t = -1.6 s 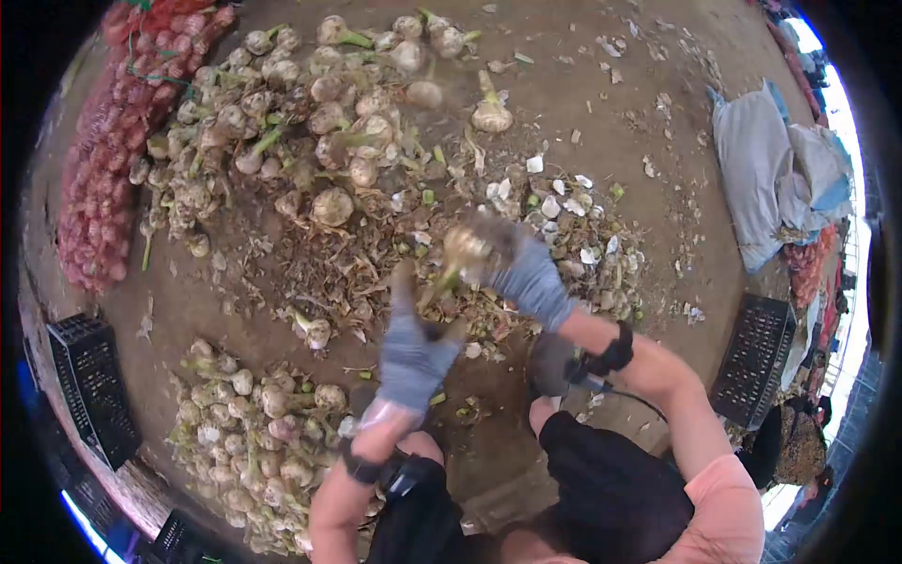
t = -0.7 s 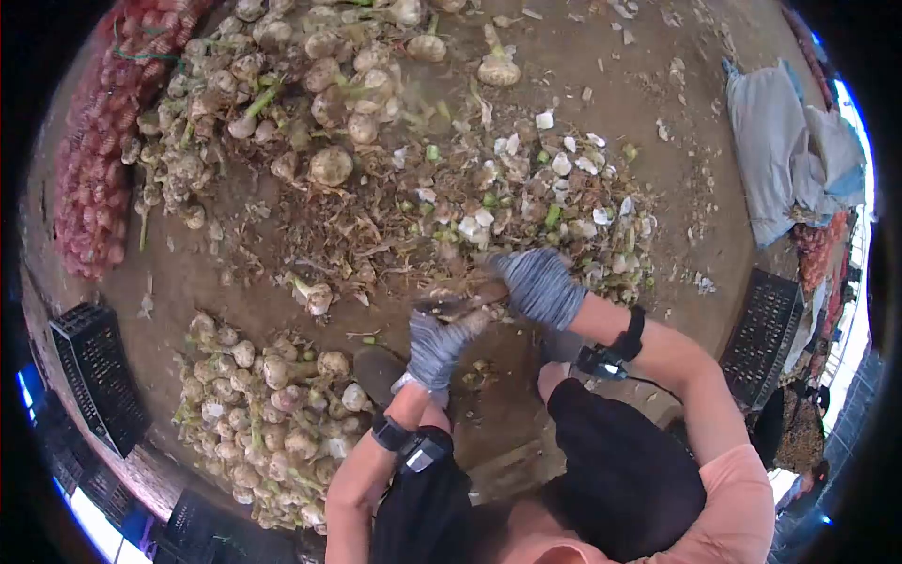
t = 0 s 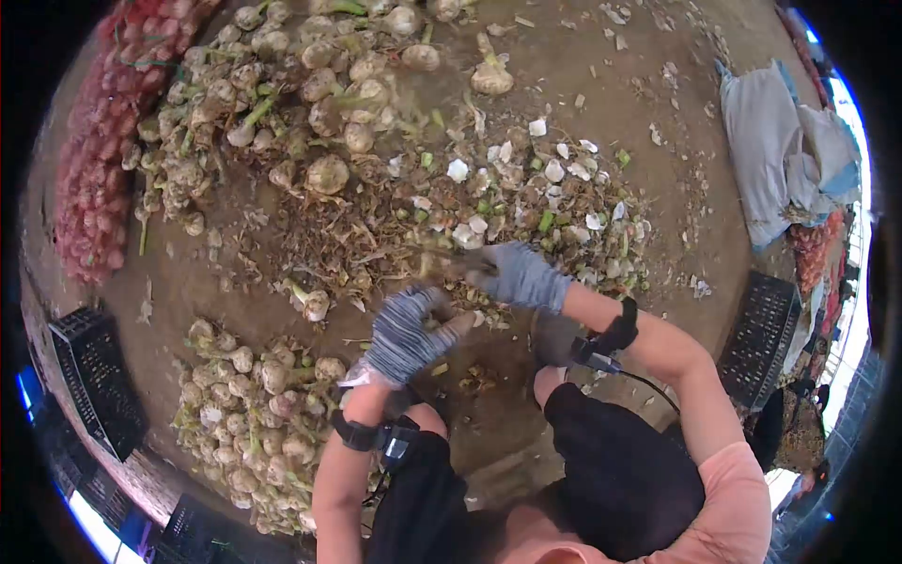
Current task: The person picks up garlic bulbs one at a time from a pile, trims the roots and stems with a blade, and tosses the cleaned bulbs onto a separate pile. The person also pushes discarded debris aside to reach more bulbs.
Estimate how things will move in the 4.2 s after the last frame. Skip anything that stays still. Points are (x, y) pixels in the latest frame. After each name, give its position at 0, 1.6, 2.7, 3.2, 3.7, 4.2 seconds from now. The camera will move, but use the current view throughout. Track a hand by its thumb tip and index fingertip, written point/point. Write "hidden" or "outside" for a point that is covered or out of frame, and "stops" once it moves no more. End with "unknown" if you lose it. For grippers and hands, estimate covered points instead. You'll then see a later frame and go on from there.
trimming knife: (454, 258) (421, 296) (471, 248) (362, 59) (393, 232) (412, 304)
garlic bulb: (492, 79) (419, 268) (440, 285) (369, 311) (303, 335) (303, 335)
garlic bulb: (368, 99) (368, 99) (368, 99) (360, 95) (374, 242) (414, 274)
left hand: (467, 324)/(445, 312) (441, 303)/(437, 273) (472, 331)/(455, 319) (257, 432)/(231, 416) (373, 255)/(385, 248) (428, 301)/(406, 256)
right hand: (473, 276)/(472, 264) (474, 276)/(478, 266) (481, 270)/(483, 259) (350, 94)/(361, 100) (403, 285)/(407, 248) (463, 281)/(454, 265)

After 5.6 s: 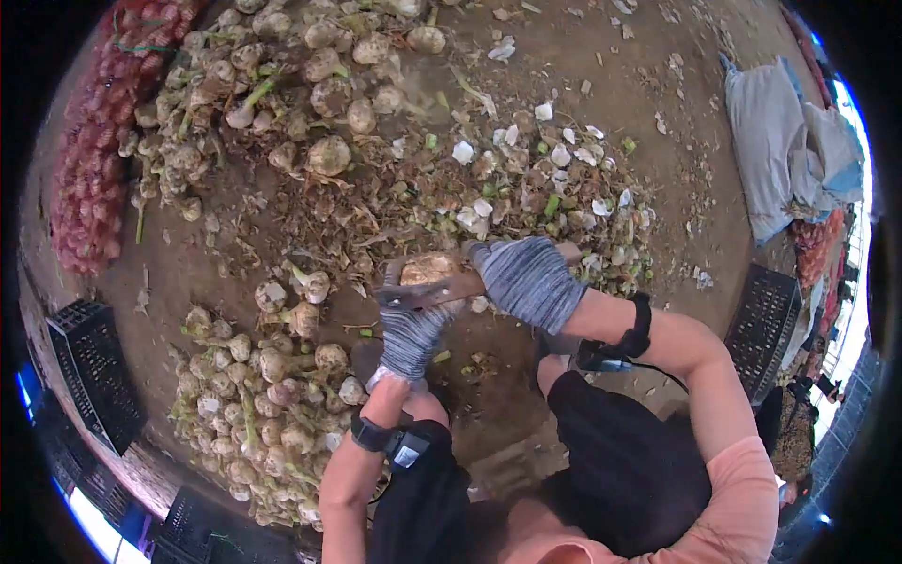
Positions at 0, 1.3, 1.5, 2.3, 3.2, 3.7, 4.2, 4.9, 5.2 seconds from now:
trimming knife: (434, 292) (402, 82) (436, 123) hidden (438, 278) (495, 229) (488, 242) (378, 218) (555, 144)
garlic bulb: (388, 99) (388, 99) (390, 142) (421, 255) (433, 263) (440, 280) (408, 303) (363, 335) hidden
left hand: (463, 300)/(419, 258) (300, 351)/(271, 324) (368, 241)/(367, 222) (438, 265)/(417, 238) (447, 294)/(448, 267) (473, 299)/(446, 261) (472, 308)/(461, 302) (372, 335)/(357, 272) (258, 402)/(233, 373)
right hand: (493, 266)/(492, 255) (416, 116)/(430, 112) (422, 171)/(436, 158) (485, 230)/(488, 207) (489, 257)/(491, 249) (524, 244)/(525, 226) (499, 263)/(502, 248) (404, 266)/(398, 255) (563, 197)/(557, 189)

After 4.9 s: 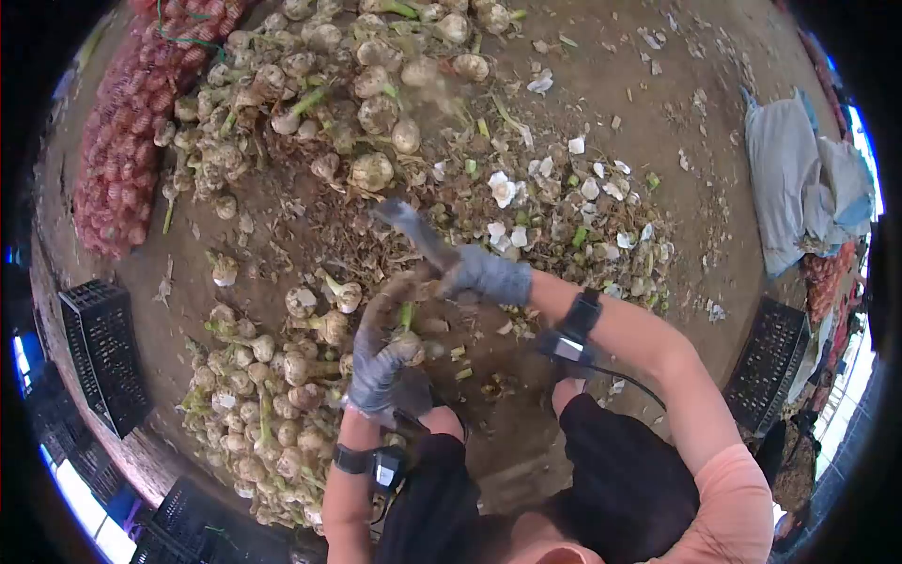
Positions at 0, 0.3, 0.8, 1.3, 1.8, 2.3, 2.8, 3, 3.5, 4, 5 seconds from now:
trimming knife: (420, 237) (588, 179) (626, 176) (523, 241) (467, 294) (545, 263) (527, 251) (527, 249) (527, 254) (469, 263) (537, 239)
garlic bulb: (327, 168) (327, 168) (320, 166) (369, 235) (450, 277) (470, 306) (433, 310) hidden hidden hidden hidden
large garlic bulb: (371, 172) (371, 172) (371, 172) (371, 172) (371, 172) (371, 172) (371, 172) (371, 172) (373, 158) (430, 244) (487, 299)
left hand: (414, 347)/(400, 287) (282, 403)/(260, 373) (326, 172)/(289, 169) (399, 245)/(359, 216) (478, 305)/(452, 264) (502, 313)/(481, 292) (395, 271)/(398, 306) (325, 386)/(307, 386) (378, 186)/(374, 145) (453, 258)/(442, 227) (480, 293)/(490, 273)
right hand: (443, 285)/(436, 274) (593, 230)/(588, 222) (622, 204)/(625, 193) (529, 254)/(532, 240) (517, 273)/(518, 265) (548, 279)/(549, 263) (539, 277)/(541, 270) (539, 276)/(542, 269) (535, 279)/(539, 270) (505, 275)/(511, 249) (560, 253)/(560, 236)

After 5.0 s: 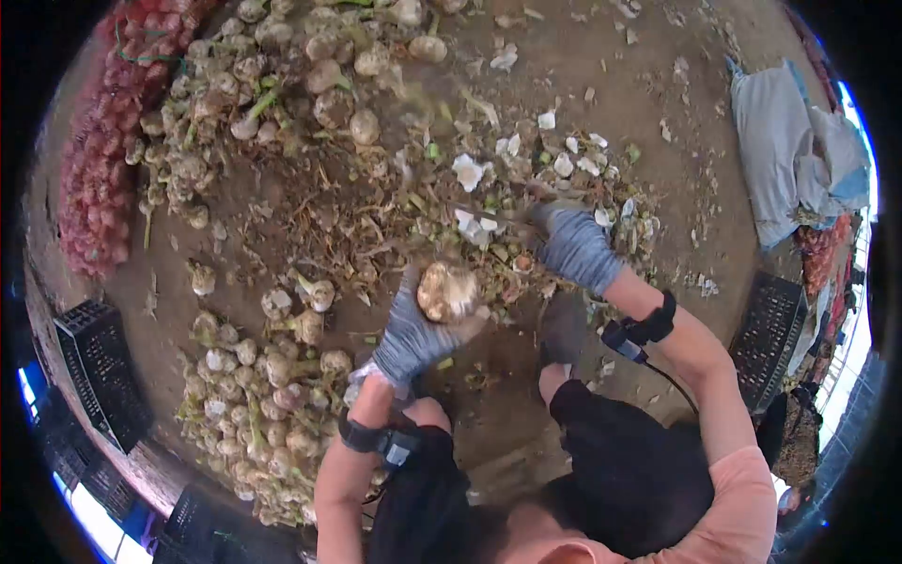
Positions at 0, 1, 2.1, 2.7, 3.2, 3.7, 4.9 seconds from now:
trimming knife: (505, 223) (521, 247) (510, 262) (550, 267) (631, 299) (690, 340) (714, 383)
left hand: (437, 287)/(450, 264) (436, 298)/(448, 274) (337, 332)/(310, 282) (325, 352)/(317, 323) (273, 419)/(237, 408) (271, 515)/(263, 506) (334, 523)/(314, 517)
right hand: (530, 237)/(529, 218) (545, 260)/(544, 243) (524, 282)/(526, 264) (568, 301)/(566, 284) (638, 335)/(644, 318) (690, 368)/(695, 354) (702, 413)/(709, 396)

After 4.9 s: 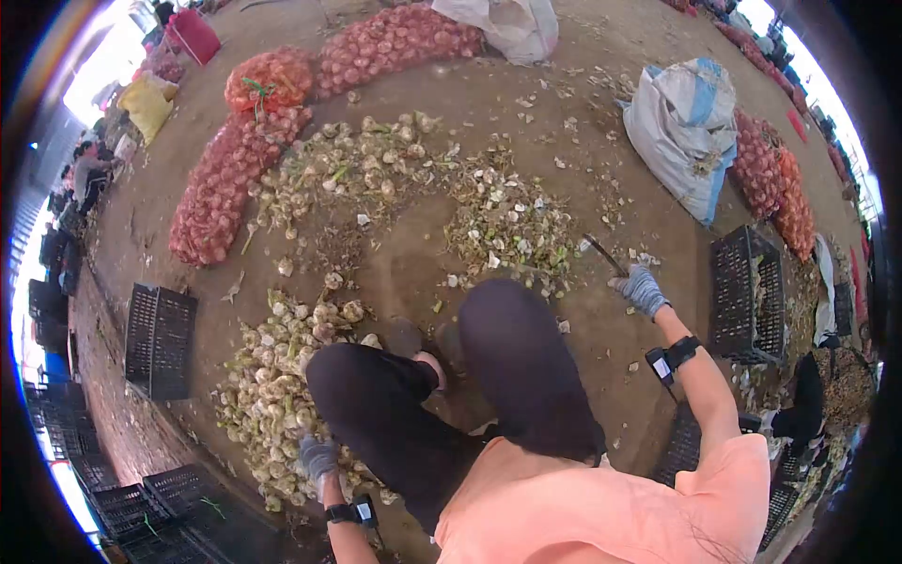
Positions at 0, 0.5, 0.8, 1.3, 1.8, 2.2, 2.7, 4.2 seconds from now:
trimming knife: (607, 257) (614, 268) (612, 267) (592, 194) (481, 155) (461, 130) (427, 77) (447, 167)
garlic bulb: (440, 71) (440, 71) (440, 71) (440, 71) (440, 71) (440, 71) (440, 71) (446, 232)
left hand: (324, 434)/(308, 430) (346, 415)/(338, 408) (358, 426)/(354, 428) (321, 391)/(315, 385) (328, 263)/(323, 258) (287, 258)/(283, 258) (324, 182)/(302, 176) (429, 168)/(430, 173)
right hand: (612, 283)/(621, 277) (620, 294)/(629, 290) (619, 293)/(628, 286) (592, 224)/(600, 222) (499, 166)/(497, 154) (465, 143)/(468, 140) (439, 78)/(445, 72) (463, 164)/(461, 155)

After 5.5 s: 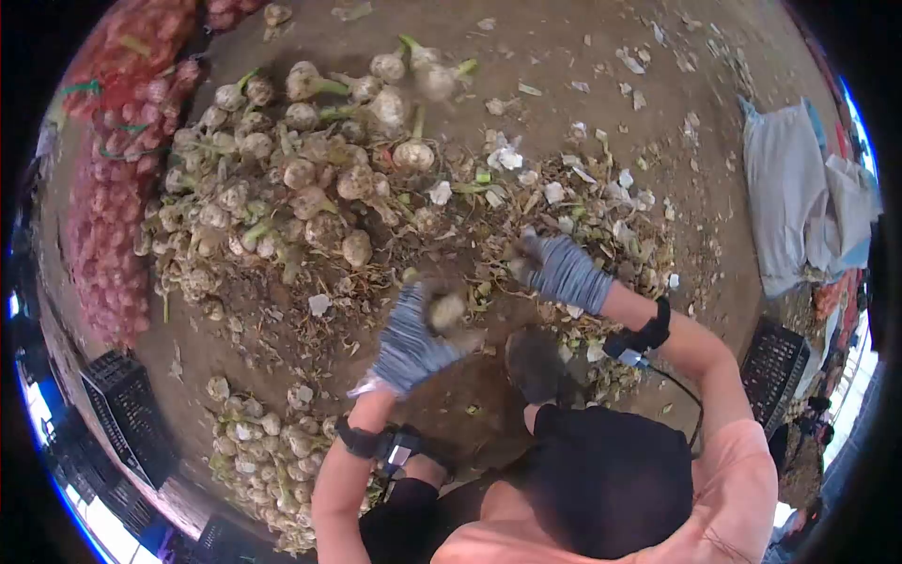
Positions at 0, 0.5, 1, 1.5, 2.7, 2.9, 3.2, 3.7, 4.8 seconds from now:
trimming knife: (516, 257) (509, 245) (479, 266) (443, 291) (484, 246) (490, 240) (478, 243) (472, 261) (493, 249)
garlic bulb: (413, 157) (413, 157) (411, 166) (435, 269) (417, 307) hidden hidden hidden hidden
garlic bulb: (357, 248) (357, 248) (357, 248) (357, 248) (357, 248) (357, 248) (357, 248) (365, 258) (438, 309)
left hand: (478, 328)/(449, 280) (393, 373)/(392, 350) (364, 374)/(332, 321) (456, 289)/(431, 261) (459, 343)/(438, 329) (330, 415)/(314, 402) (326, 364)/(313, 327) (373, 270)/(350, 234) (468, 321)/(447, 287)
right hand: (515, 266)/(515, 248) (511, 259)/(513, 246) (405, 190)/(417, 150) (490, 289)/(482, 256) (494, 277)/(500, 261) (509, 266)/(517, 254) (484, 265)/(495, 258) (466, 278)/(477, 265) (504, 263)/(512, 247)

